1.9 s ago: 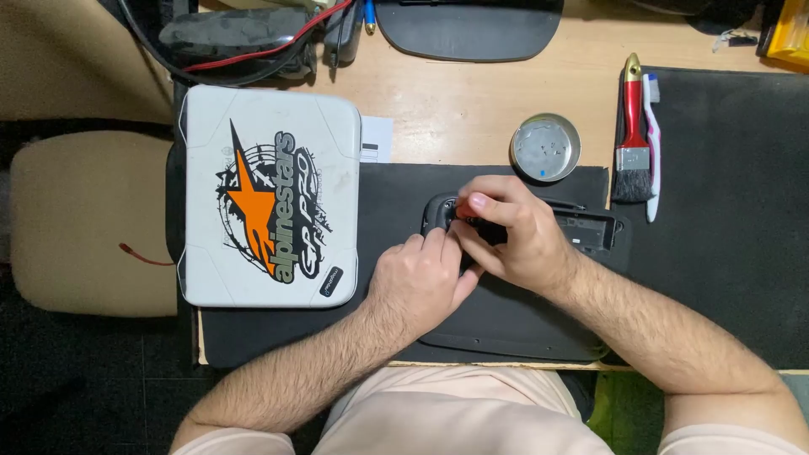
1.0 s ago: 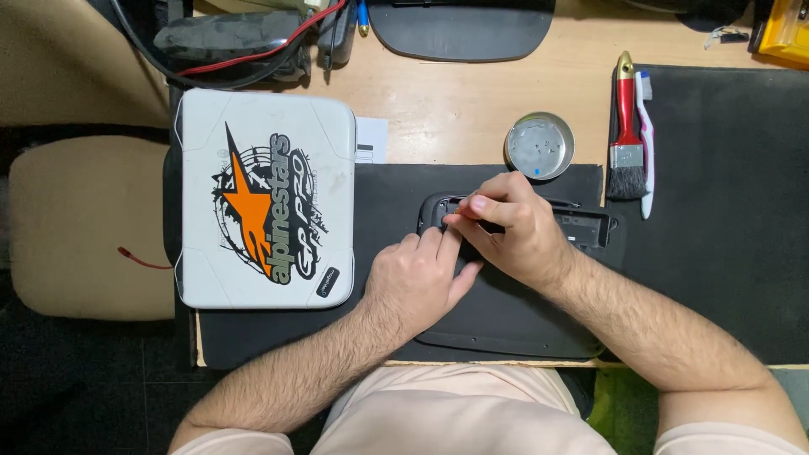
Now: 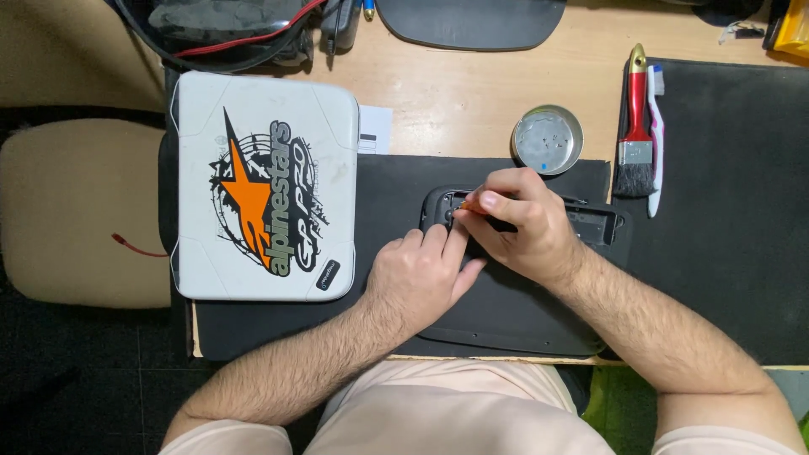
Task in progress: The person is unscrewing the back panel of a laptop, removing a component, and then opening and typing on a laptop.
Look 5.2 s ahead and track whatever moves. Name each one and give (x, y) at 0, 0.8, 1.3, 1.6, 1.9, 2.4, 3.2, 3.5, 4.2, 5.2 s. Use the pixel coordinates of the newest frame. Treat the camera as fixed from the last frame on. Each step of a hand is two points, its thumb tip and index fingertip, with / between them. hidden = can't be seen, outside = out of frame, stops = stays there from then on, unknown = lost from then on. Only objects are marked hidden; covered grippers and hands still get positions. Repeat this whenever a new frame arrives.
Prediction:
red and orange screwdriver: (473, 203) hidden hidden hidden hidden hidden (747, 206) (729, 196) (704, 193) (556, 353)
left hand: (476, 263)/(461, 226) (477, 264)/(459, 226) (477, 265)/(460, 227) (476, 265)/(461, 227) (475, 265)/(461, 226) (477, 263)/(462, 224) (486, 259)/(456, 215) (482, 254)/(456, 222) (447, 228)/(445, 201) (510, 336)/(495, 309)
right hand: (465, 203)/(477, 194) (468, 210)/(482, 200) (471, 210)/(481, 205) (472, 209)/(482, 205) (469, 212)/(475, 203) (473, 208)/(479, 210) (766, 194)/(726, 195) (733, 171)/(709, 185) (660, 171)/(664, 154) (542, 363)/(486, 315)

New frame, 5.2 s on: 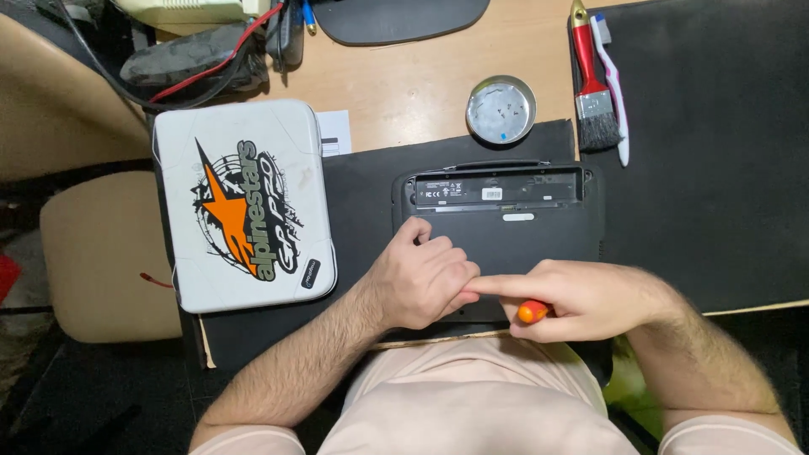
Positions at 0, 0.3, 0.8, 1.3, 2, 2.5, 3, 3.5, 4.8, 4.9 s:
red and orange screwdriver: (532, 311) (644, 278) (659, 221) (581, 81) (556, 93) (588, 82) (636, 167) (638, 270) (646, 288) (644, 287)
black laptop: (498, 241) (498, 241) (498, 244) (487, 243) (490, 226) stops
left hand: (479, 298)/(468, 277) (423, 239)/(433, 235) (486, 341)/(504, 242) (456, 328)/(491, 241) (457, 328)/(489, 239) (458, 326)/(489, 238) (457, 314)/(487, 228) (533, 301)/(513, 296) (559, 309)/(564, 298) (561, 314)/(562, 298)
right hand: (521, 322)/(460, 284) (590, 305)/(618, 302) (637, 207)/(626, 210) (539, 94)/(594, 48) (535, 93)/(557, 72) (563, 81)/(602, 52) (608, 164)/(667, 131) (621, 269)/(664, 243) (636, 290)/(675, 259) (636, 289)/(674, 257)

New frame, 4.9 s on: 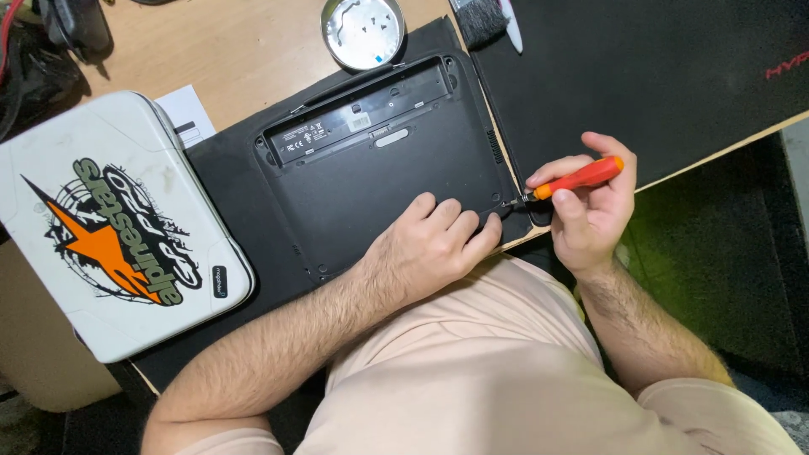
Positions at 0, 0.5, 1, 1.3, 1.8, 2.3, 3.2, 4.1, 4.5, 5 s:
red and orange screwdriver: (570, 182) (571, 179) (571, 176) (570, 177) (569, 178) (574, 182) (567, 188) (510, 206) (512, 208) (515, 211)
left hand: (493, 239)/(491, 221) (495, 242)/(490, 221) (495, 241)/(492, 220) (494, 238)/(493, 220) (490, 227)/(502, 209) (494, 233)/(500, 214) (493, 234)/(496, 214) (477, 219)/(492, 213) stops
right hand: (561, 187)/(593, 139) (564, 182)/(593, 134) (563, 178)/(591, 132) (561, 181)/(589, 135) (558, 183)/(587, 137) (562, 186)/(593, 141) (550, 193)/(578, 152) (520, 208)/(532, 211) (542, 205)/(552, 233) (529, 223)/(557, 216)

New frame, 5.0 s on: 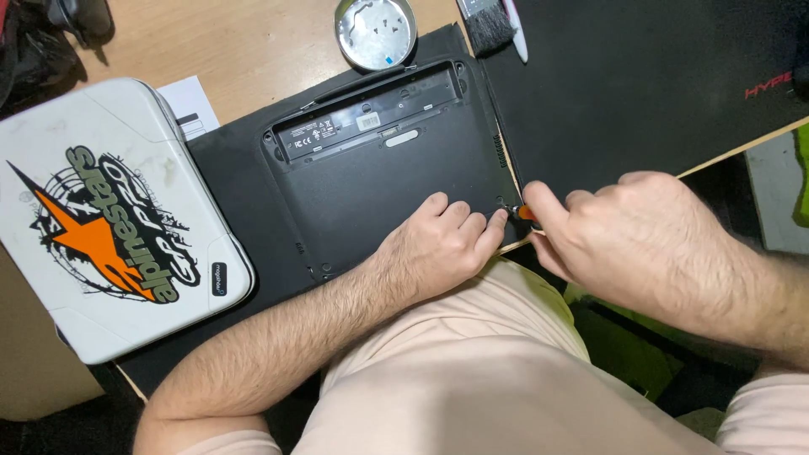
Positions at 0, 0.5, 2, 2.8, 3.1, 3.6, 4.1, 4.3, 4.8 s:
left hand: (484, 223)/(499, 215) (518, 232)/(499, 215) (534, 218)/(529, 203) (548, 217)/(522, 206) (526, 214)/(524, 198) (540, 215)/(531, 204) (537, 217)/(530, 208) (529, 230)/(534, 183) (408, 184)/(410, 183)
right hand: (539, 225)/(567, 219) (516, 230)/(575, 236) (517, 225)/(575, 226) (526, 219)/(559, 214) (538, 210)/(554, 217) (540, 216)/(549, 216) (563, 208)/(554, 226) (549, 215)/(559, 227) (529, 221)/(559, 226)

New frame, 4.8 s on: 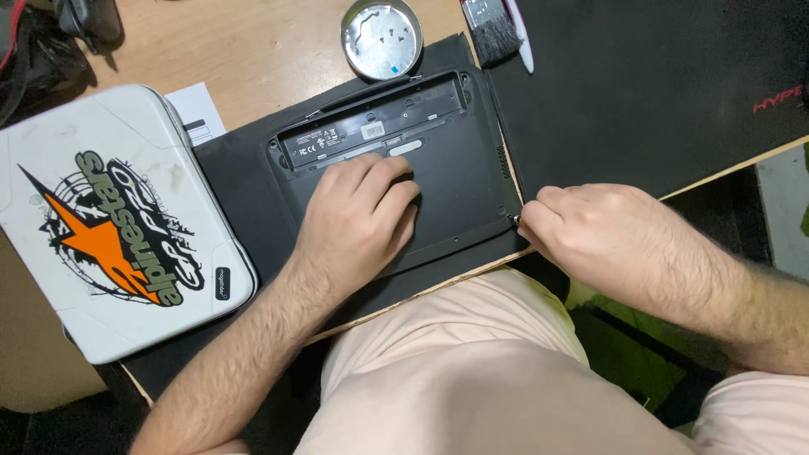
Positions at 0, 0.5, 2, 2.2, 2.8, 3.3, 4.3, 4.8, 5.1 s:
red and orange screwdriver: (518, 220) (548, 116) (523, 144) (522, 208) (504, 215) (504, 233) (512, 252) (501, 252) (496, 251)
left hand: (406, 191)/(407, 190) (409, 223)/(396, 174) (396, 211)/(383, 217) (445, 260)/(433, 245) (443, 255)/(439, 255) (440, 256)/(436, 257) (444, 252)/(435, 251) (439, 255)/(442, 256) (439, 255)/(442, 256)
right hand: (526, 229)/(557, 235) (512, 127)/(525, 111) (507, 148)/(539, 97) (511, 216)/(541, 155) (494, 223)/(521, 167) (486, 243)/(522, 201) (497, 255)/(539, 222) (482, 253)/(513, 216) (477, 252)/(501, 219)

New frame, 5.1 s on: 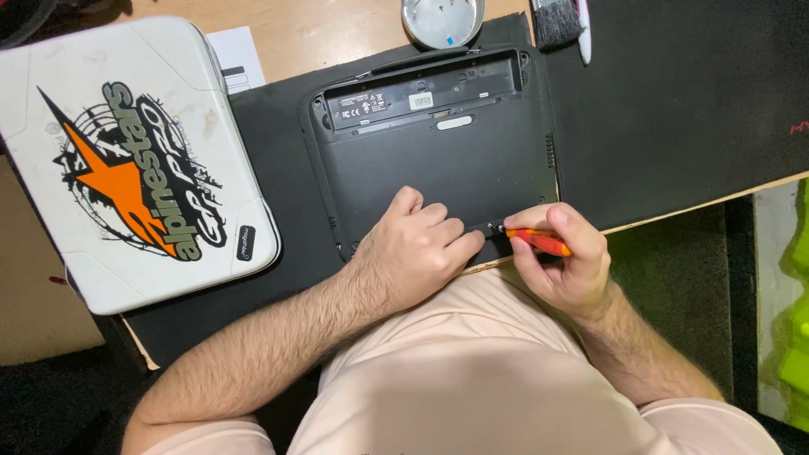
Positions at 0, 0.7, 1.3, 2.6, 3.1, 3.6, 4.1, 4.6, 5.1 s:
red and orange screwdriver: (535, 238) (535, 238) (530, 240) (499, 233) (502, 232) (504, 231) (499, 232) stops
left hand: (472, 237)/(473, 239) (469, 238)/(472, 239) (470, 237)/(471, 240) (482, 243)/(470, 227) (512, 246)/(494, 235) (525, 254)/(497, 230) (487, 257)/(525, 199) (415, 171)/(419, 178) (412, 167)/(417, 173)
right hand: (511, 238)/(548, 204) (516, 242)/(551, 207) (510, 237)/(531, 219) (540, 244)/(545, 249) (529, 238)/(528, 254) (487, 252)/(549, 248) (531, 229)/(531, 246) (509, 245)/(534, 246) (495, 251)/(539, 256)

